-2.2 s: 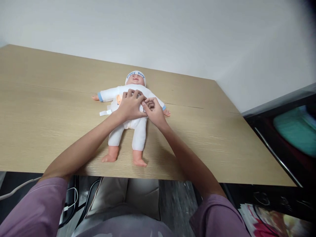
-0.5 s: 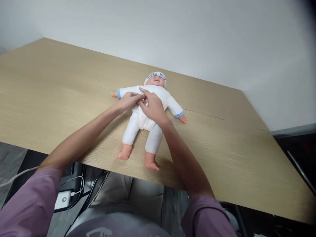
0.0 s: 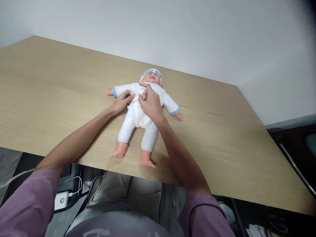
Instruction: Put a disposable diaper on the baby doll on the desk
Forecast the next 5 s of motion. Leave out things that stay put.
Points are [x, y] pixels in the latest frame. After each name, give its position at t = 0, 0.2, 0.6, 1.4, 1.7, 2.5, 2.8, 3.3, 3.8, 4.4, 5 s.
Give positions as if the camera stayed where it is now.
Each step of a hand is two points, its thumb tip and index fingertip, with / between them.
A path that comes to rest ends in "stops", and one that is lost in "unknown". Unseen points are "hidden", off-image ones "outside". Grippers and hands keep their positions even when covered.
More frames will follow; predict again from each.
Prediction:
left hand: [138, 94]/[132, 98] [134, 90]/[130, 95] [134, 112]/[131, 114] [139, 123]/[132, 123] [138, 123]/[135, 122] [139, 125]/[130, 117] [141, 124]/[138, 121] [139, 117]/[137, 118] [138, 117]/[137, 116] [134, 121]/[134, 117] [130, 94]/[126, 88]
right hand: [141, 96]/[138, 85] [150, 91]/[141, 82] [145, 128]/[142, 124] [144, 126]/[143, 127] [146, 128]/[144, 128] [150, 124]/[155, 126] [145, 127]/[149, 130] [149, 123]/[153, 128] [150, 124]/[154, 129] [161, 126]/[154, 126] [162, 101]/[165, 98]

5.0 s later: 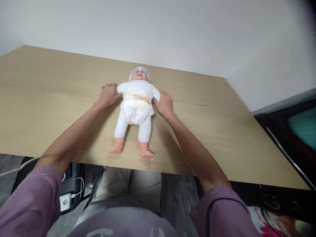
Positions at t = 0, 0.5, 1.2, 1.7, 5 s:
baby doll in white outfit: [137, 101] [159, 156] [134, 222] [137, 224] [129, 229]
white disposable diaper: [136, 109] [170, 175] [146, 229] [148, 231] hidden
left hand: [122, 95]/[118, 89] [125, 156]/[114, 142] [105, 236]/[98, 216] [144, 236]/[145, 216] outside/[157, 236]
right hand: [153, 98]/[155, 95] [171, 127]/[167, 119] [145, 188]/[141, 177] [148, 201]/[145, 195] unknown

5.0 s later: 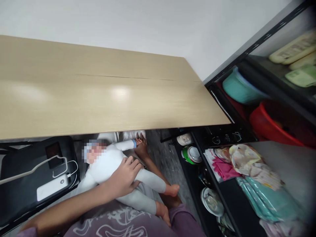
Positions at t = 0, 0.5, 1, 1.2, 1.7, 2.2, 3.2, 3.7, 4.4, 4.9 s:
baby doll in white outfit: [118, 171] [119, 171] [119, 171] [120, 172] [117, 175] [115, 183] [118, 126] [116, 98] [114, 74] [114, 71]
left hand: [139, 180]/[140, 172] [140, 182]/[141, 171] [140, 182]/[141, 171] [140, 182]/[145, 171] [97, 179]/[97, 168] [89, 194]/[82, 180] [98, 118]/[87, 114] [100, 94]/[90, 92] [100, 73]/[89, 71] [100, 73]/[89, 69]

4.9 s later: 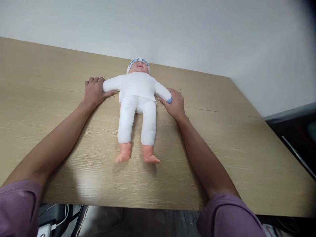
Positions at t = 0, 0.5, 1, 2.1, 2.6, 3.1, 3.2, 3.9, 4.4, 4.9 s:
white disposable diaper: [155, 224] [155, 224] [155, 224] [155, 224] [155, 224] outside outside outside outside [123, 198]
left hand: [117, 91]/[105, 83] [106, 94]/[99, 87] [96, 94]/[98, 89] [98, 106]/[98, 95] [139, 226]/[136, 215] outside outside outside/[127, 222] outside/[125, 229] [87, 198]/[84, 179]
right hand: [158, 98]/[165, 90] [166, 107]/[173, 96] [173, 103]/[173, 99] [182, 126]/[184, 112] [175, 217]/[173, 210] outside outside outside/[159, 228] [108, 207]/[115, 174] [110, 201]/[117, 170]

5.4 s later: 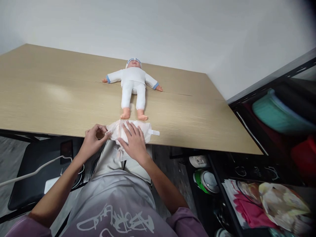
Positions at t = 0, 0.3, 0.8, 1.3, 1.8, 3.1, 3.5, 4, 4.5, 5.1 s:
baby doll in white outfit: [134, 82] [134, 82] [134, 82] [134, 82] [134, 82] [134, 82] [134, 82] [134, 82] [134, 81] [132, 71]
left hand: [111, 133]/[105, 133] [111, 133]/[105, 129] [108, 132]/[107, 129] [109, 132]/[104, 133] [109, 130]/[104, 134] [104, 125]/[104, 124] [101, 125]/[99, 125] [125, 112]/[139, 102] [135, 111]/[144, 110] [141, 81]/[145, 75]

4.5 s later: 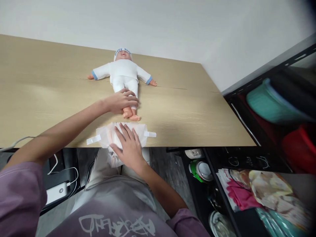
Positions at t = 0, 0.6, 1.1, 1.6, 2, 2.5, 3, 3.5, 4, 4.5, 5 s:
baby doll in white outfit: [124, 77] [118, 63] [117, 62] [120, 65] [120, 77] stops
white disposable diaper: [120, 143] [120, 150] [121, 113] [119, 108] [116, 102] [116, 102] [116, 102] [115, 102] [116, 91] [120, 79] [118, 88]
left hand: [128, 112]/[137, 110] [130, 79]/[135, 70] [126, 67]/[129, 60] [126, 68]/[126, 64] [125, 95]/[132, 86] [100, 109]/[112, 106] [102, 108]/[114, 105] [110, 114]/[114, 108] [109, 89]/[109, 90] unknown
right hand: [110, 145]/[115, 128] [112, 130]/[111, 118] [112, 98]/[115, 89] unknown

